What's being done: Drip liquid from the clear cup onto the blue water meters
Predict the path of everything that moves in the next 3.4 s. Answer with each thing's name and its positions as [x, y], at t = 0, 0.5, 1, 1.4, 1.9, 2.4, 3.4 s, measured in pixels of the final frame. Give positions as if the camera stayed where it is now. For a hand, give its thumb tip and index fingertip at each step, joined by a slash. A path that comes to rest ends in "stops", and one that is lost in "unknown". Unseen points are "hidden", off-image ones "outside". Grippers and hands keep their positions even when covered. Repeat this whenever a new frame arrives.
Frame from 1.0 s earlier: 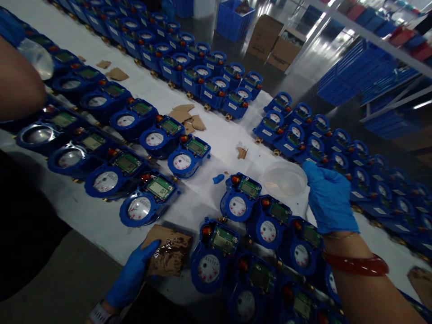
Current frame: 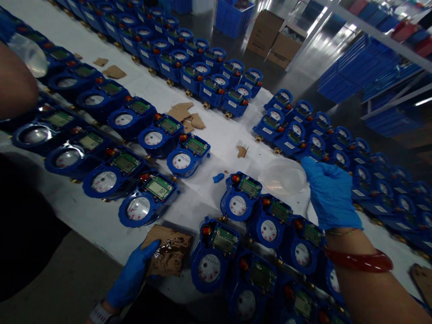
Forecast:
left hand: [161, 242]/[165, 233] [162, 243]/[165, 236] [160, 243]/[164, 235] [161, 242]/[164, 232] [161, 242]/[165, 233] [162, 244]/[162, 240] [163, 243]/[162, 245]

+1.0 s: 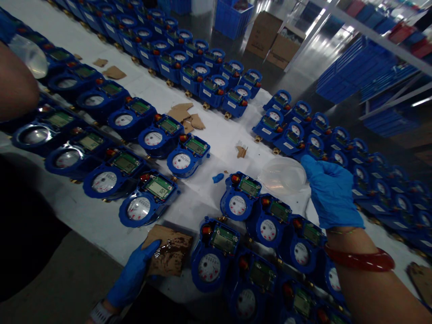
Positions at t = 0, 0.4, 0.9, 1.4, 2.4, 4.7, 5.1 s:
clear plastic measuring cup: [283, 176] [283, 176] [284, 176] [283, 176] [289, 179] hidden [297, 181]
left hand: [161, 243]/[164, 235] [161, 242]/[164, 232] [162, 241]/[165, 233] [162, 243]/[162, 239] [164, 243]/[162, 245] [165, 242]/[167, 234] [163, 244]/[164, 239]
right hand: [302, 160]/[314, 176] [302, 159]/[315, 177] [302, 159]/[315, 177] [303, 160]/[316, 176] [311, 164]/[319, 180] unknown

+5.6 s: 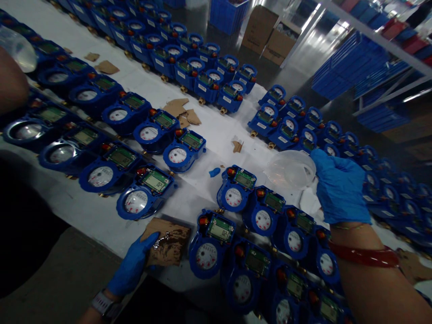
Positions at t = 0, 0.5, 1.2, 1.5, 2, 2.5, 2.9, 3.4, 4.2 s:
clear plastic measuring cup: [291, 171] [292, 171] [295, 170] [296, 170] [297, 168] [298, 168] stops

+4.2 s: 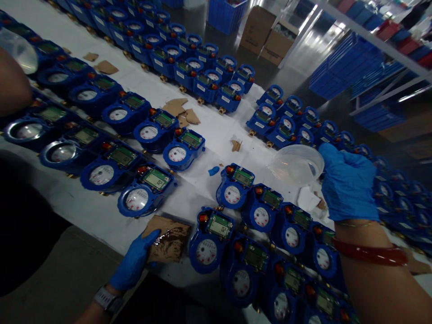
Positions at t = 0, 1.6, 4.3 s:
stained brown cardboard piece: [166, 239] [166, 239] [133, 246]
left hand: [159, 232]/[162, 225] [159, 232]/[163, 227] [126, 247]/[138, 234]

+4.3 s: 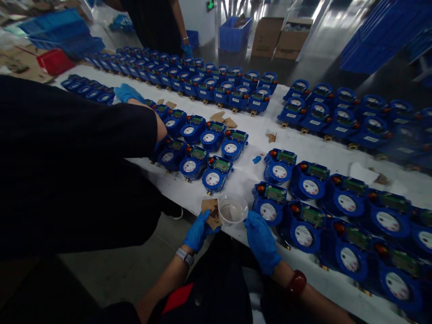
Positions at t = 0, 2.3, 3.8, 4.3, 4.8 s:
clear plastic measuring cup: hidden [246, 195] [302, 140] stops
stained brown cardboard piece: [212, 213] [226, 211] hidden [287, 149] [287, 149]
left hand: [210, 211]/[212, 207] [222, 215]/[214, 217] unknown

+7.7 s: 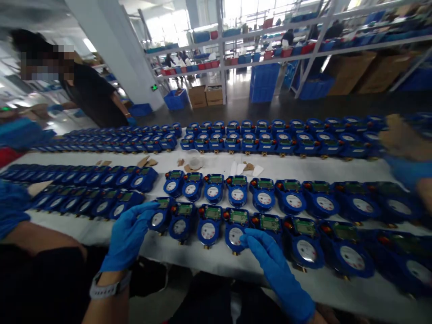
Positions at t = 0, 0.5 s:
left hand: [151, 210]/[153, 206] [122, 205]/[128, 202]
right hand: [249, 238]/[245, 232] [220, 203]/[225, 197]

